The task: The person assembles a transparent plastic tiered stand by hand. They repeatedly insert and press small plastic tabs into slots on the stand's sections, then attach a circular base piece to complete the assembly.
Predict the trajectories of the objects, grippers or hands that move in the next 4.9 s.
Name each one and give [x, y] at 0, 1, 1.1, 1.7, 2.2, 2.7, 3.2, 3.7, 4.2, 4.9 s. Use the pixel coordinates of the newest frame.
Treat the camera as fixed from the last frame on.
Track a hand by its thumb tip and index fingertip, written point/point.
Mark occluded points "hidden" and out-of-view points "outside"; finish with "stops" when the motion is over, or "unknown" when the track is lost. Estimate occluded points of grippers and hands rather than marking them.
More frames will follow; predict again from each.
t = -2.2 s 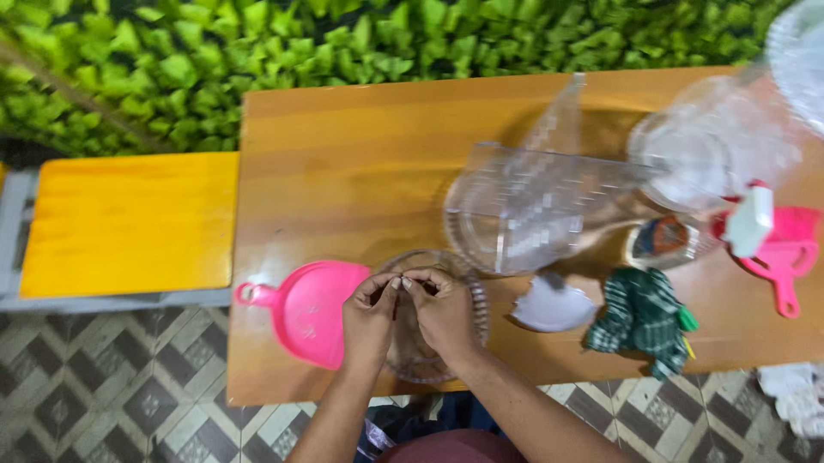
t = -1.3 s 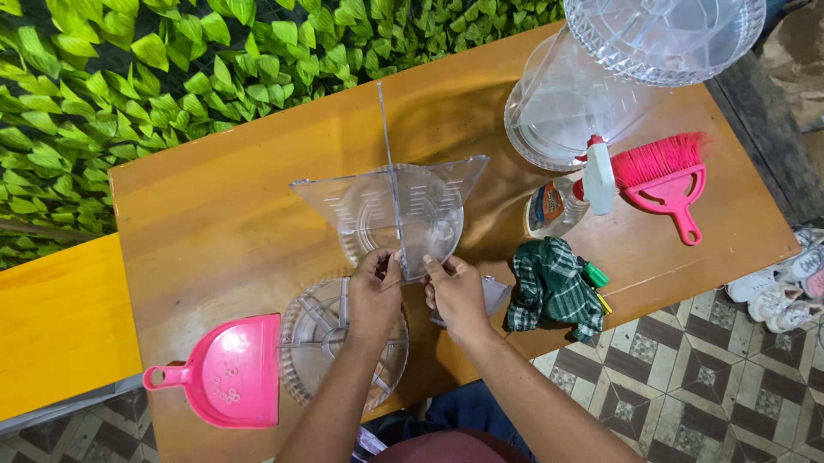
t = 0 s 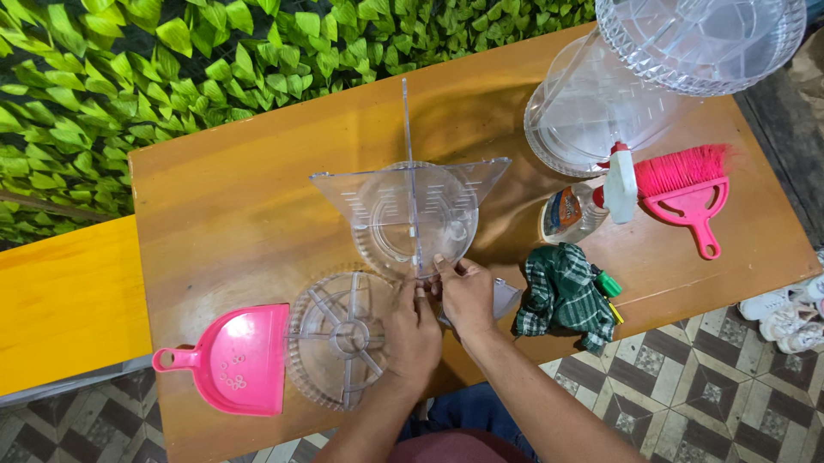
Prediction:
clear plastic stand with crossed upright panels: [413, 210] [421, 209] [425, 207] [428, 196] stops
clear quarter-circle shelf piece: [502, 298] [502, 298] [502, 298] [502, 298] [502, 298] [483, 300] [488, 297] [489, 261] [464, 242] [457, 237]
left hand: [421, 291]/[416, 271] [353, 240]/[337, 214] [369, 244]/[366, 230] [411, 268]/[401, 258] [418, 291]/[409, 281] [469, 329]/[447, 307] [476, 324]/[451, 303] [455, 280]/[458, 284] [422, 283]/[417, 262] [420, 285]/[410, 262]
right hand: [436, 257]/[432, 270] [445, 276]/[451, 265] [435, 288]/[448, 281] [487, 229]/[482, 226] [496, 264]/[508, 241] [493, 320]/[512, 277] [497, 314]/[513, 282] [506, 273]/[499, 272] [473, 247]/[465, 252] [468, 237]/[461, 243]

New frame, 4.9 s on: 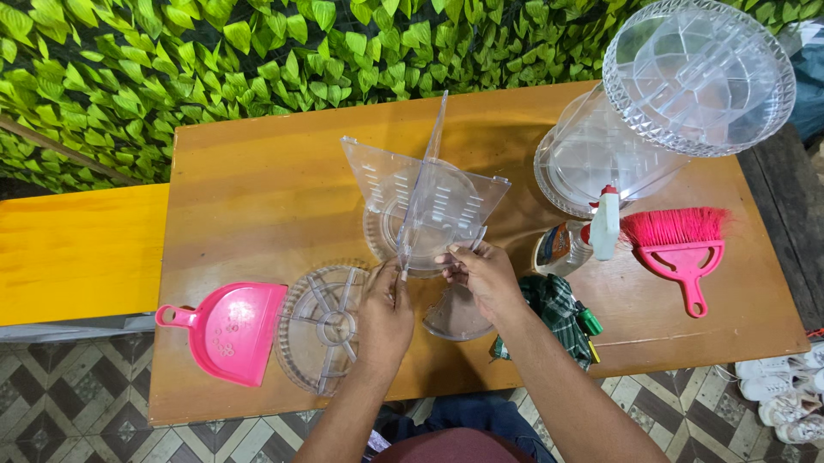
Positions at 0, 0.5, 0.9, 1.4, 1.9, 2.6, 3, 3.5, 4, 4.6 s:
left hand: [401, 280]/[396, 258] [403, 272]/[401, 253] [404, 271]/[406, 255] [412, 272]/[411, 250] [407, 274]/[410, 263] [413, 263]/[400, 227] [416, 260]/[422, 248] [415, 264]/[401, 234] [345, 296]/[342, 275] [220, 359]/[220, 351]
right hand: [455, 246]/[448, 251] [453, 244]/[449, 249] [452, 244]/[447, 248] [450, 245]/[445, 251] [452, 241]/[448, 241] [452, 242]/[470, 217] [449, 242]/[468, 221] [449, 241]/[482, 211] [420, 306]/[432, 284] [247, 343]/[249, 336]

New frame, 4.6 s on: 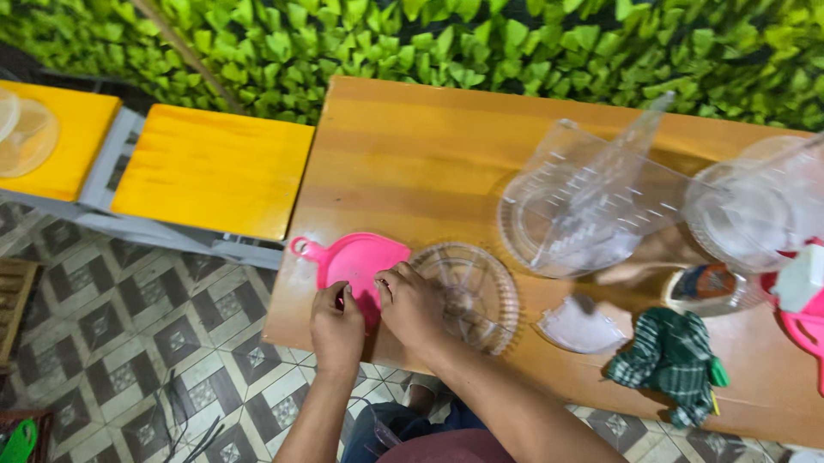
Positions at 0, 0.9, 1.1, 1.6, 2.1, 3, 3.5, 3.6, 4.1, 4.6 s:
tiny clear ring fastener: hidden [365, 281] [405, 268] [509, 258] [527, 245] [570, 223] [583, 222] [582, 224] [577, 225] [567, 231]
left hand: [347, 291]/[345, 284] [358, 283]/[357, 273] [401, 273]/[405, 260] [503, 257]/[503, 254] [528, 243]/[524, 240] [569, 225]/[565, 227] [580, 223]/[576, 223] [577, 225]/[574, 225] [568, 230]/[568, 226] [563, 232]/[563, 237]
right hand: [378, 284]/[379, 278] [371, 275]/[371, 272] [413, 268]/[412, 263] [517, 258]/[515, 254] [541, 269]/[547, 265] [629, 269]/[617, 261] [607, 249]/[596, 253] stops

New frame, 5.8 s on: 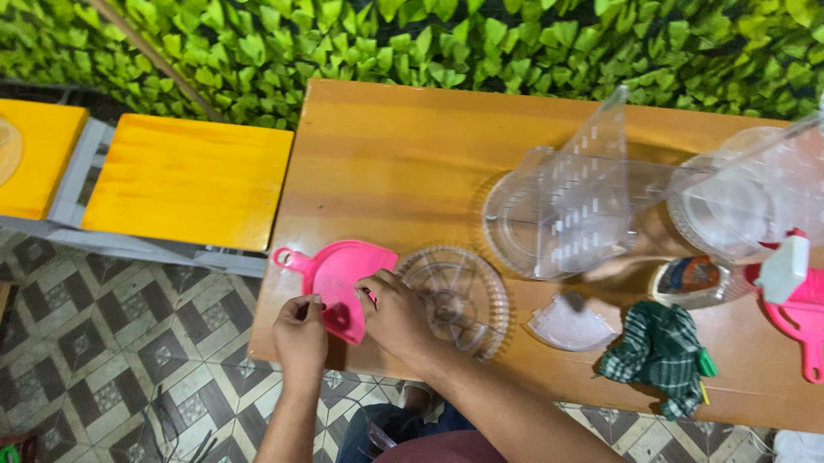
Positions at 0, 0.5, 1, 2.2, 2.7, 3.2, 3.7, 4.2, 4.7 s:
clear plastic stand with crossed upright panels: [566, 210] [566, 210] [566, 210] [581, 201] [582, 195] [581, 193] [579, 194] [572, 202] [573, 200]
left hand: [317, 298]/[319, 300] [317, 303]/[318, 303] [324, 299]/[324, 293] [557, 243]/[548, 242] [559, 244]/[557, 241] [554, 254]/[547, 250] [558, 255]/[556, 257] [520, 243]/[522, 233] [510, 220]/[504, 215]
right hand: [362, 297]/[363, 289] [343, 299]/[337, 283] [343, 285]/[345, 281] [589, 259]/[576, 261] [584, 254]/[571, 259] [583, 251]/[573, 258] [584, 252]/[573, 260] [548, 279]/[560, 269] [578, 269]/[572, 263]

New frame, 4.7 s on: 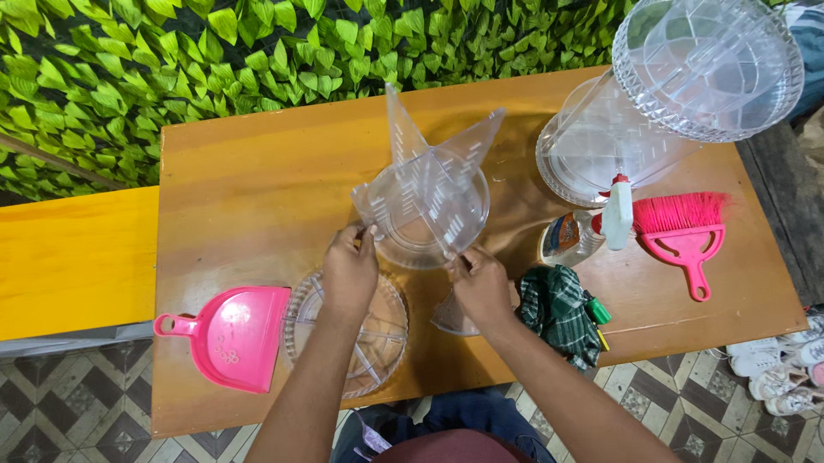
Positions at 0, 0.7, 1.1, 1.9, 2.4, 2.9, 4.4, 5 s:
clear quarter-circle shelf piece: [455, 315] [455, 315] [455, 315] [483, 304] [494, 308] [507, 316] [481, 306] [493, 273]
left hand: [372, 230]/[369, 226] [415, 261]/[408, 257] [428, 260]/[422, 254] [418, 260]/[410, 254] [437, 307]/[427, 293] [458, 319]/[451, 313] [452, 324]/[444, 319] [457, 309]/[457, 310]
right hand: [453, 258]/[447, 253] [475, 217]/[470, 217] [472, 201]/[471, 201] [478, 333]/[492, 277] [483, 337]/[492, 271] [493, 343]/[484, 273] [496, 332]/[478, 273] [508, 289]/[513, 244]

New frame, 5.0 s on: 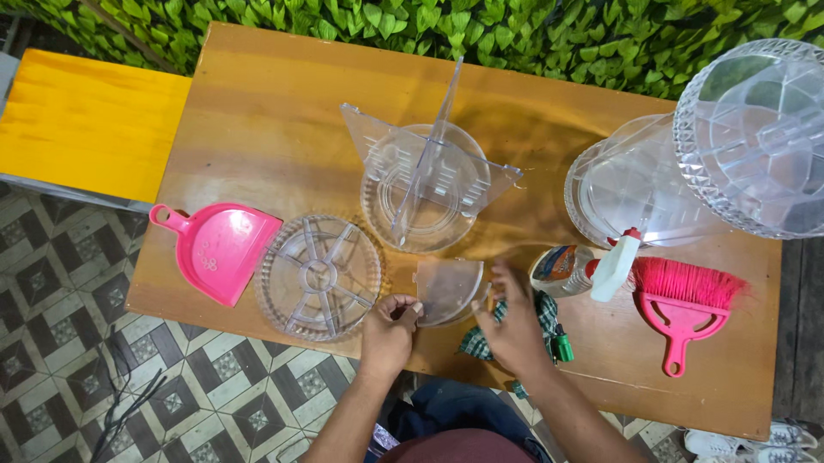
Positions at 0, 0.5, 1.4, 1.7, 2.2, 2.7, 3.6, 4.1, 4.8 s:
clear plastic stand with crossed upright panels: [427, 174] [427, 174] [427, 179] [428, 178] [425, 177] [425, 176] [426, 178] [417, 176] [399, 190]
clear quarter-circle shelf piece: [447, 289] [450, 247] [449, 230] [449, 227] [446, 223] [444, 217] [457, 212] [451, 215] hidden
left hand: [419, 307]/[420, 307] [420, 269]/[419, 266] [394, 253]/[386, 236] [400, 252]/[395, 232] [396, 251]/[388, 237] [396, 247]/[389, 237] [425, 251]/[420, 235] [411, 257]/[408, 239] [226, 288]/[227, 279]
right hand: [475, 305]/[497, 263] [467, 260]/[457, 266] [458, 246]/[452, 254] [457, 245]/[449, 253] [453, 239]/[445, 247] [448, 233]/[441, 243] [463, 221]/[451, 231] [461, 229]/[439, 237] [269, 279]/[274, 272]

